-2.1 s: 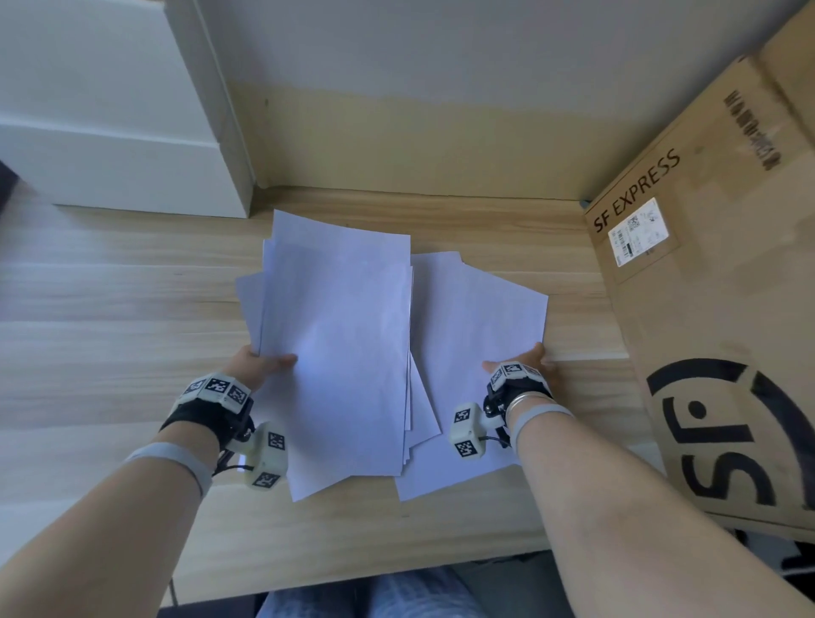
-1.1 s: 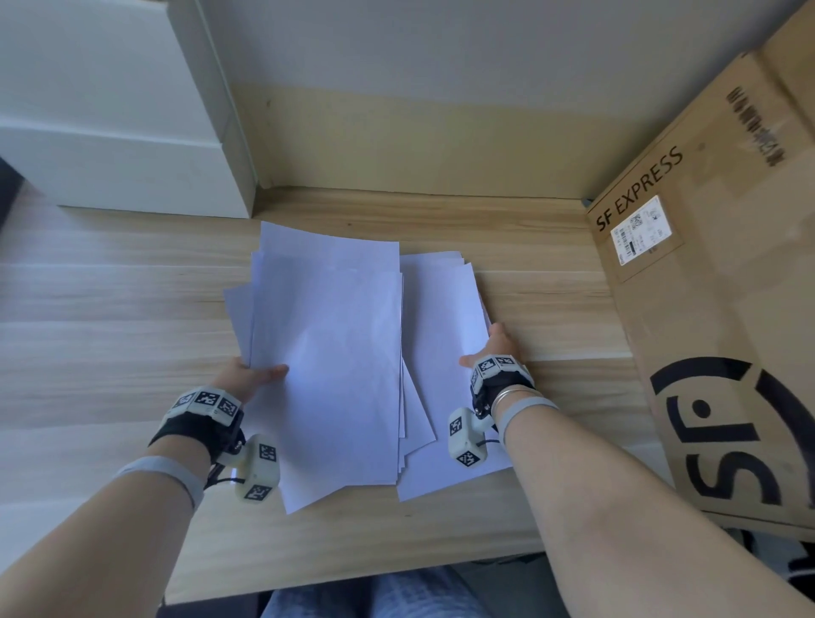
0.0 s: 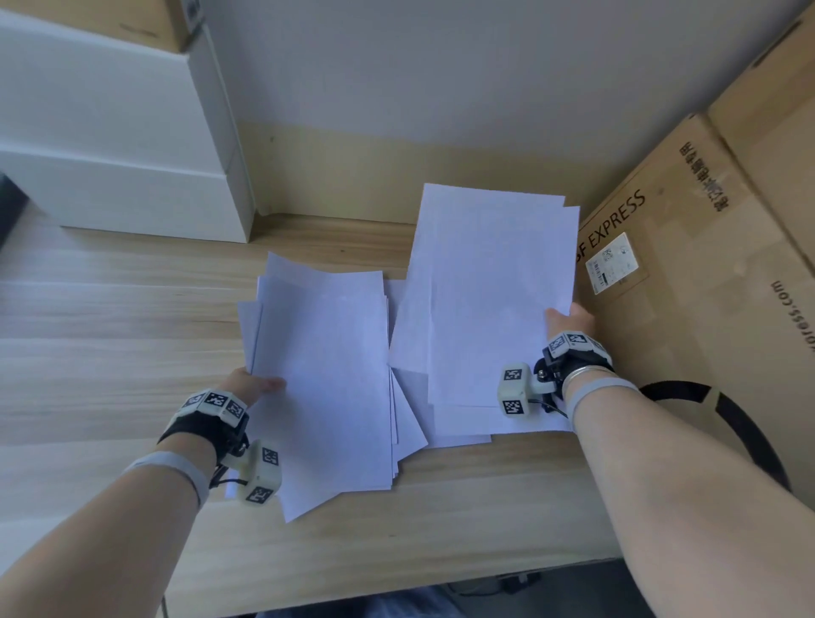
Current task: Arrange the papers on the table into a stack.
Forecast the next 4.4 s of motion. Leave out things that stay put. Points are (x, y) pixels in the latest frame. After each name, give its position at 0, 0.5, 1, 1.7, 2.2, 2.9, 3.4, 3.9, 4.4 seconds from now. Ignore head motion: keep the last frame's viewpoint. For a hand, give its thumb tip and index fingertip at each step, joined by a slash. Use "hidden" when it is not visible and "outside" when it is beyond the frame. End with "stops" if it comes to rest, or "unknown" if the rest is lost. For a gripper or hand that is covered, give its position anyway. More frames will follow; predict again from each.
stack of white papers: (323, 381) (284, 388) (326, 377) (336, 373) (346, 372) (359, 370) (386, 321) (398, 216) (400, 235)
small bunch of white sheets: (494, 306) (360, 373) (332, 373) hidden hidden hidden hidden hidden hidden
single white paper sheet: (418, 401) (418, 401) (418, 401) (438, 350) (471, 320) hidden hidden hidden hidden
left hand: (283, 387)/(258, 384) (288, 373)/(270, 383) (292, 383)/(271, 381) (300, 380)/(280, 377) (308, 379)/(290, 375) (327, 360)/(301, 374) (346, 338)/(334, 337) (354, 240)/(334, 218) (330, 119)/(323, 126)
right hand: (551, 315)/(548, 311) (424, 345)/(426, 331) (357, 347)/(379, 320) (450, 373)/(488, 350) (529, 326)/(531, 324) (406, 353)/(441, 323) (427, 319)/(460, 309) (458, 251)/(460, 233) (438, 249)/(453, 233)

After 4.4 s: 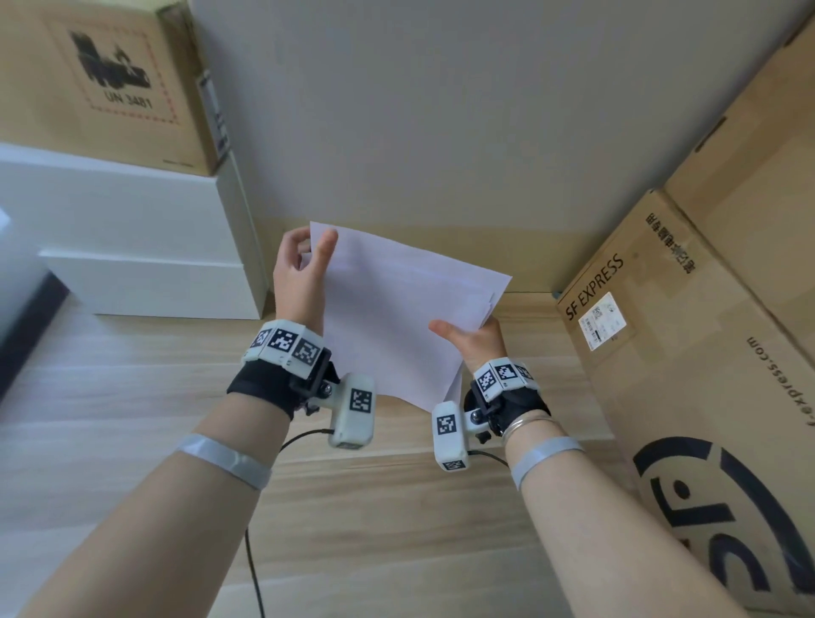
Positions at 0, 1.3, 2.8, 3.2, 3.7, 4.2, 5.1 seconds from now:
stack of white papers: (395, 315) (394, 334) (403, 350) (399, 323) (395, 308) (386, 347) (377, 359)
left hand: (331, 228)/(326, 231) (356, 314)/(342, 290) (373, 369)/(358, 358) (348, 332)/(350, 333) (334, 324)/(315, 333) (333, 359)/(324, 357) (327, 389)/(313, 369)
right hand: (431, 323)/(443, 309) (483, 270)/(483, 260) (431, 363)/(445, 347) (446, 271)/(458, 229) (425, 294)/(450, 297) (451, 345)/(455, 345) (430, 390)/(441, 377)

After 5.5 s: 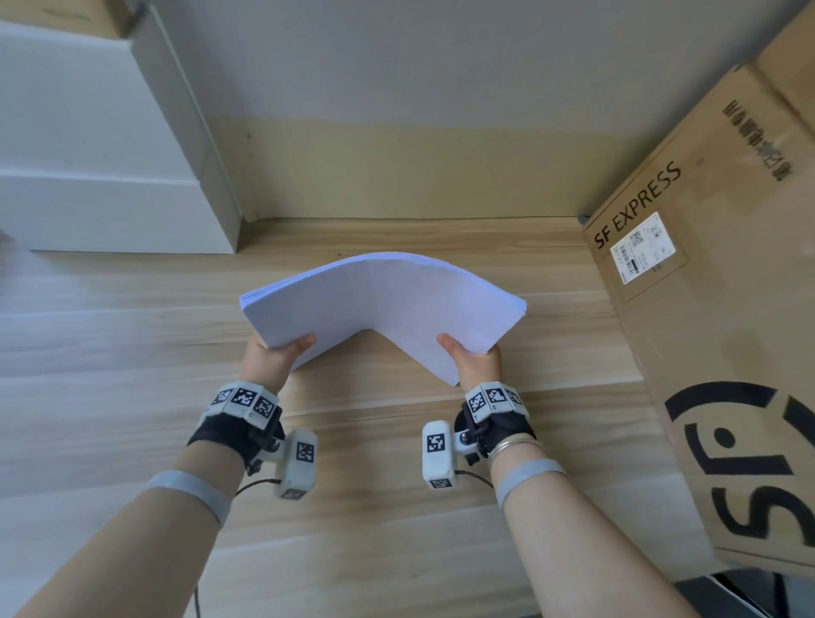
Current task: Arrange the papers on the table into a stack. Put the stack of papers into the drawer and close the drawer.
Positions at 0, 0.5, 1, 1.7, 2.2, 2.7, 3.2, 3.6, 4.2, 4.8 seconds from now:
stack of white papers: (378, 297) (390, 270) (380, 263) (390, 267) (382, 290) (374, 295) (322, 408) (261, 522) outside outside
left hand: (322, 334)/(300, 315) (286, 252)/(267, 225) (335, 267)/(336, 274) (341, 287)/(331, 281) (345, 324)/(334, 309) (327, 339)/(329, 330) (282, 445)/(274, 432) (210, 578)/(202, 560) outside outside
right hand: (438, 335)/(448, 334) (480, 257)/(494, 275) (454, 228)/(464, 220) (432, 287)/(449, 274) (414, 322)/(435, 307) (408, 323)/(415, 322) (356, 420)/(376, 410) (310, 523)/(340, 507) outside/(267, 583) outside

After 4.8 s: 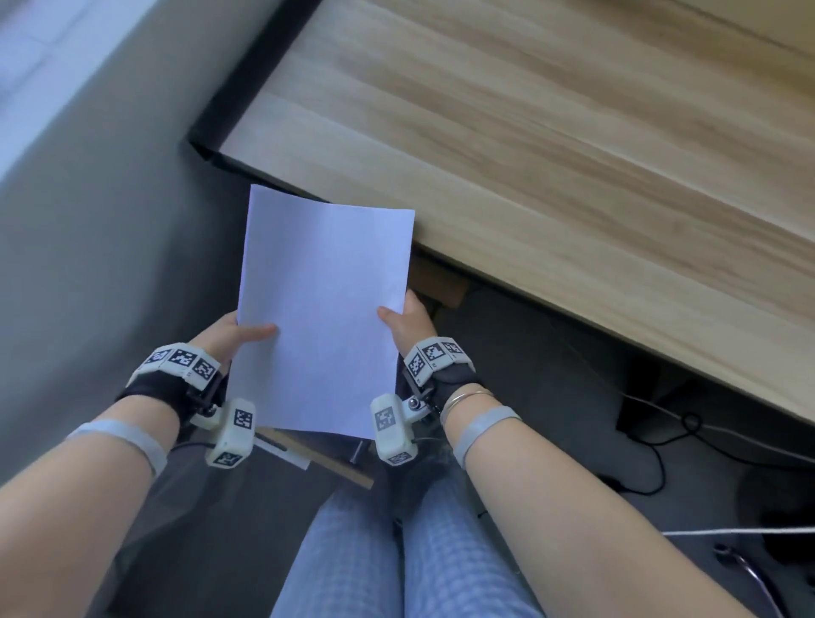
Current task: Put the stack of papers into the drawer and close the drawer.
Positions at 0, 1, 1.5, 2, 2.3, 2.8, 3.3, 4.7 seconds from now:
stack of white papers: (323, 315) (351, 326) (359, 322) (360, 322) (365, 319) (348, 322) (348, 322) hidden
dark drawer with wooden front: (287, 433) (287, 433) (287, 433) (287, 433) (287, 433) (287, 433) (298, 353) (364, 268)
left hand: (276, 328)/(285, 316) (324, 324)/(322, 320) (334, 319)/(330, 315) (332, 309)/(323, 290) (329, 306)/(323, 285) (280, 331)/(280, 318) (242, 407)/(209, 409) (357, 302)/(360, 285)
right hand: (381, 311)/(380, 294) (373, 326)/(409, 310) (380, 324)/(409, 298) (392, 322)/(399, 299) (397, 322)/(393, 307) (397, 321)/(387, 313) (381, 331)/(366, 326) (462, 320)/(450, 310)

